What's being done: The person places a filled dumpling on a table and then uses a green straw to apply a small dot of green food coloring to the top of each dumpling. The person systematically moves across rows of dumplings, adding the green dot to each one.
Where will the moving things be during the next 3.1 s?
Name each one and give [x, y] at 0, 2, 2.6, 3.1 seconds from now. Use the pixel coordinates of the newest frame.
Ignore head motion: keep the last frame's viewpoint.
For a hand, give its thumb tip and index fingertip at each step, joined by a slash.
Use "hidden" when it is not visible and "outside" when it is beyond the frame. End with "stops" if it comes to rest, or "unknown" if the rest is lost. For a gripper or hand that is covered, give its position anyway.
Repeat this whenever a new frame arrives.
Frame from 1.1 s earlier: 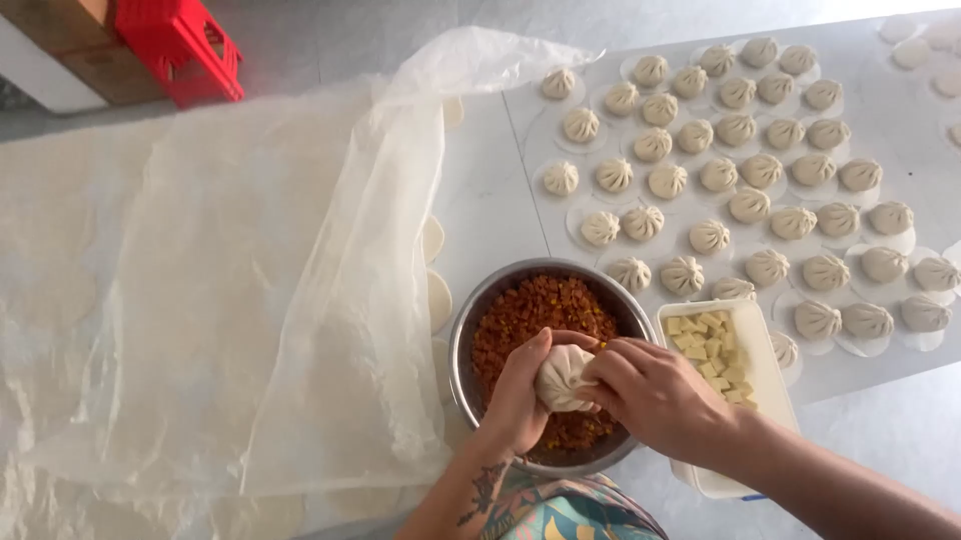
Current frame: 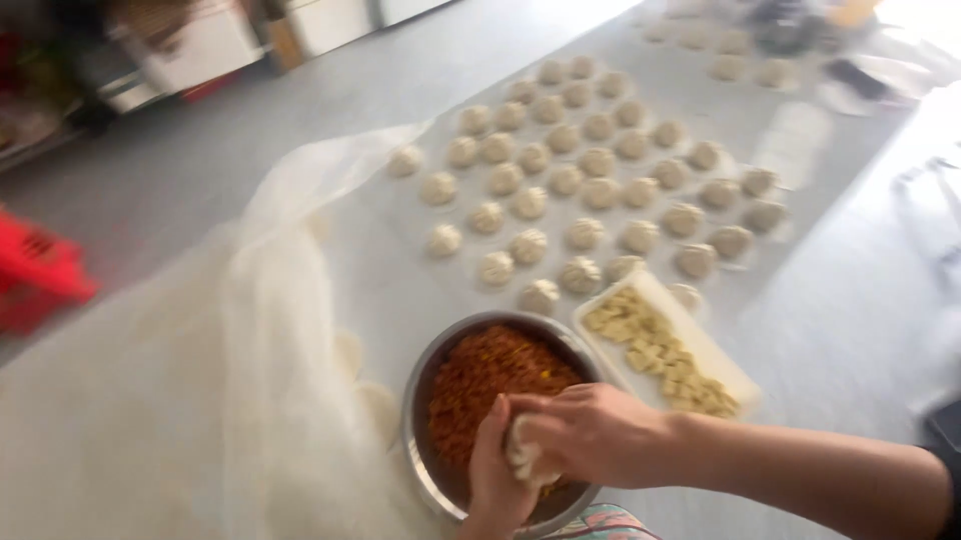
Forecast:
pleated white dumpling: [529, 449] [585, 336] [392, 436] [405, 329]
round white paper liner: hidden [664, 146] [423, 291] [403, 276]
left hand: [502, 401]/[544, 401] [561, 336]/[571, 307] [348, 428]/[377, 401] [373, 300]/[409, 291]
right hand: [531, 457]/[534, 445] [668, 146]/[670, 148] [434, 311]/[420, 299] [419, 352]/[369, 310]

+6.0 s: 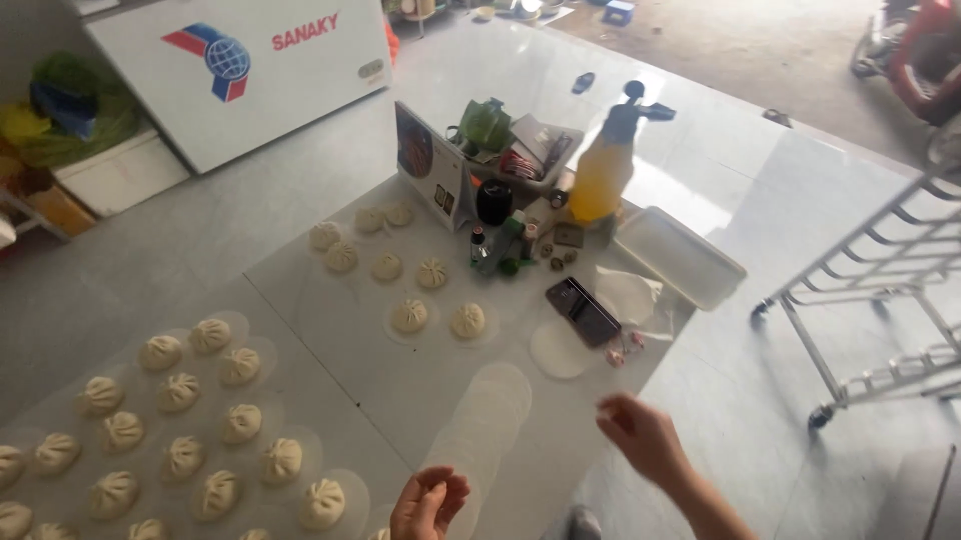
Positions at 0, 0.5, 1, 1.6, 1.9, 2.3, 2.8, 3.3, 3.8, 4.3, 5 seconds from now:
green food coloring bottle: [510, 240] [510, 240] [496, 239] [489, 299] [483, 335] [473, 382] [464, 390] [480, 385] [487, 419] outside outside
green pen-like straw: hidden hidden [500, 266] [500, 266] [500, 266] [500, 266] [493, 291] [481, 234] [510, 252] outside outside
right hand: [599, 417]/[598, 414] [510, 242]/[497, 230] [501, 247]/[484, 234] [494, 265]/[477, 252] [478, 274]/[460, 275] [493, 296]/[486, 300] [502, 282]/[501, 283] [481, 233]/[478, 231] [514, 254]/[502, 256] outside outside

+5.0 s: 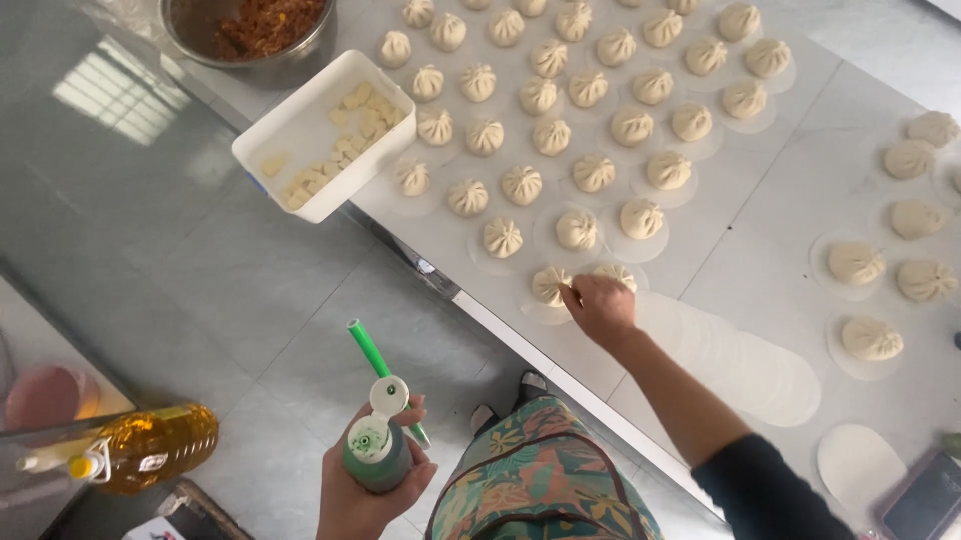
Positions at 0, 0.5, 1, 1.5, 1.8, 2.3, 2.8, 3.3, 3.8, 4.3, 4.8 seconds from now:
green food coloring bottle: [375, 451] [381, 425] [550, 354] [467, 275] [433, 264] [380, 234] [374, 261] [365, 238] [364, 240] [372, 262] [366, 248]
green pen-like straw: [387, 382] [385, 355] [549, 289] [699, 204] [493, 202] [461, 165] [676, 177] [505, 232] [485, 238] [461, 301] [582, 312]
left hand: [433, 466]/[419, 418] [443, 432]/[427, 391] [578, 383]/[573, 335] [482, 303]/[484, 250] [434, 299]/[441, 270] [375, 280]/[419, 240] [351, 305]/[396, 285] [360, 269]/[381, 235] [336, 261]/[348, 227] [366, 285]/[383, 248] [385, 276]/[363, 265]
right hand: [564, 286]/[582, 303] [571, 256]/[587, 275] [554, 265]/[542, 286] [742, 183]/[746, 170] [502, 178]/[506, 189] [462, 128]/[463, 145] [739, 138]/[747, 121] [536, 203]/[551, 203] [490, 222]/[499, 223] [505, 307]/[486, 305] [588, 305]/[585, 308]

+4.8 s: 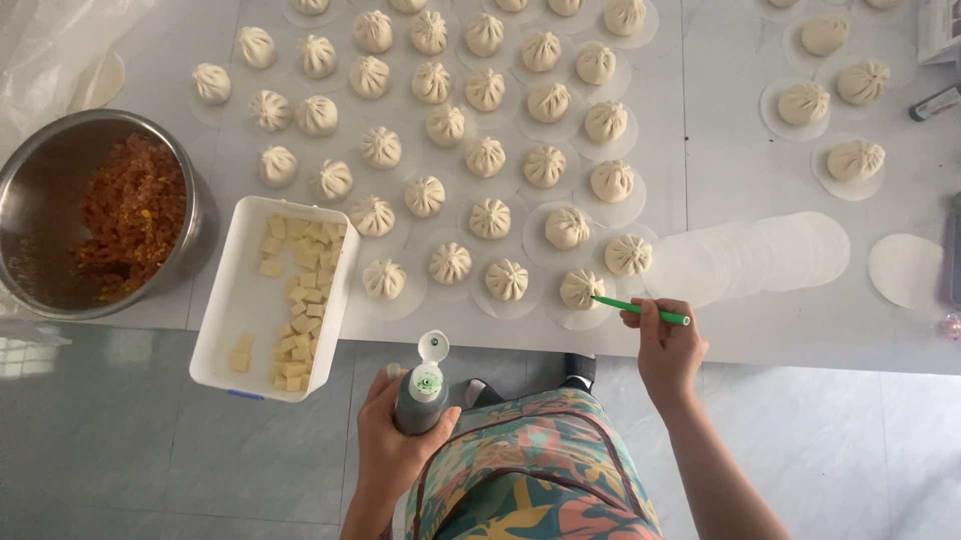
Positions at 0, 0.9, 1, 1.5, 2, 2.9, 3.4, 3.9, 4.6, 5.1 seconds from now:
green food coloring bottle: [420, 397] [427, 395] [427, 395] [473, 374] [476, 383] [390, 414] [423, 389] [397, 394] stops
green pen-like straw: [641, 309] [668, 266] [674, 259] [676, 305] [627, 358] [633, 249] [637, 227] [595, 235] [598, 229] [609, 227]
left hand: [458, 411]/[430, 416] [464, 408]/[437, 410] [464, 407]/[436, 412] [497, 390]/[476, 355] [486, 406]/[476, 360] [428, 420]/[399, 418] [461, 395]/[430, 379] [441, 393]/[423, 389] [440, 383]/[422, 379] [438, 385]/[418, 381]
right hand: [647, 303]/[642, 305] [674, 258]/[675, 262] [676, 250]/[676, 255] [723, 273]/[699, 290] [660, 346]/[642, 347] [653, 238]/[647, 247] [582, 239]/[584, 201] [541, 268]/[542, 229] [540, 261]/[547, 215] [543, 265]/[554, 210]

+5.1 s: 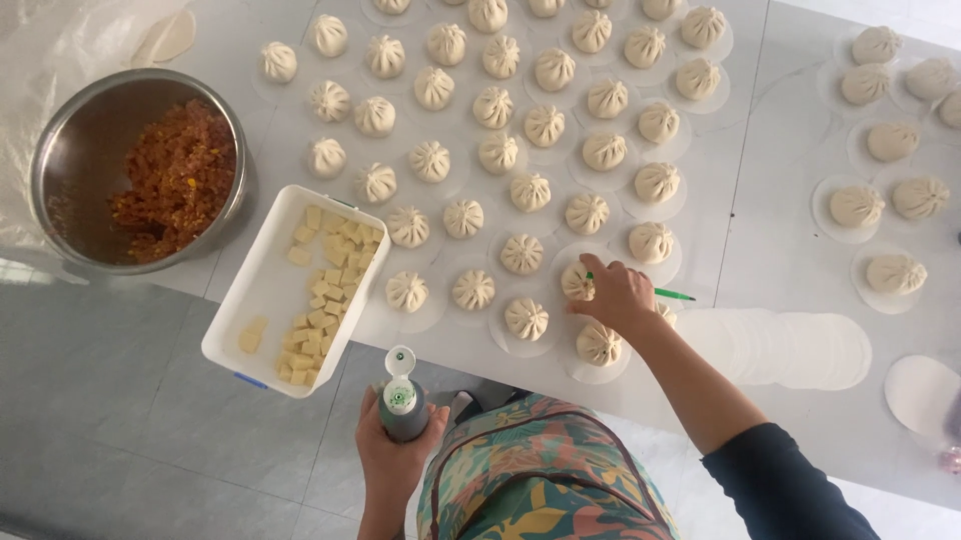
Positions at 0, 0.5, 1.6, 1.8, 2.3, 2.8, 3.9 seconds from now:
green food coloring bottle: [402, 408] [396, 406] [421, 387] [435, 379] [463, 348] [517, 317] [592, 292]
green pen-like straw: [640, 287] [670, 291] [716, 270] [712, 246] [726, 220] [717, 172] [833, 237]
left hand: [445, 414]/[427, 406] [440, 409]/[424, 405] [465, 395]/[448, 385] [479, 387]/[462, 377] [508, 351]/[491, 341] [556, 318]/[537, 306] [587, 306]/[587, 268]
right hand: [566, 308]/[588, 256] [675, 259]/[658, 264] [715, 260]/[707, 265] [708, 232]/[704, 246] [727, 201]/[720, 219] [711, 155]/[708, 172] [831, 230]/[795, 255]

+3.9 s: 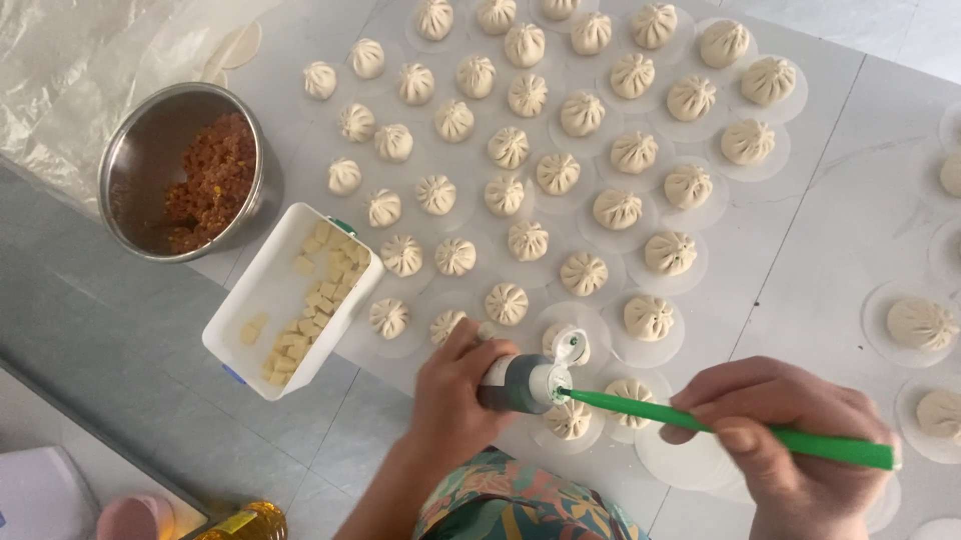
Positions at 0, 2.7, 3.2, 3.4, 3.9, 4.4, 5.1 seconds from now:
green food coloring bottle: [518, 382] hidden hidden hidden hidden [512, 310] [542, 327]
green pen-like straw: [728, 426] [836, 47] [776, 16] outside [717, 73] [842, 84] [759, 296]
right hand: [715, 423]/[694, 427] [827, 33]/[824, 46] [769, 2]/[769, 14] outside [706, 70]/[710, 75] [846, 61]/[836, 74] [750, 288]/[737, 301]

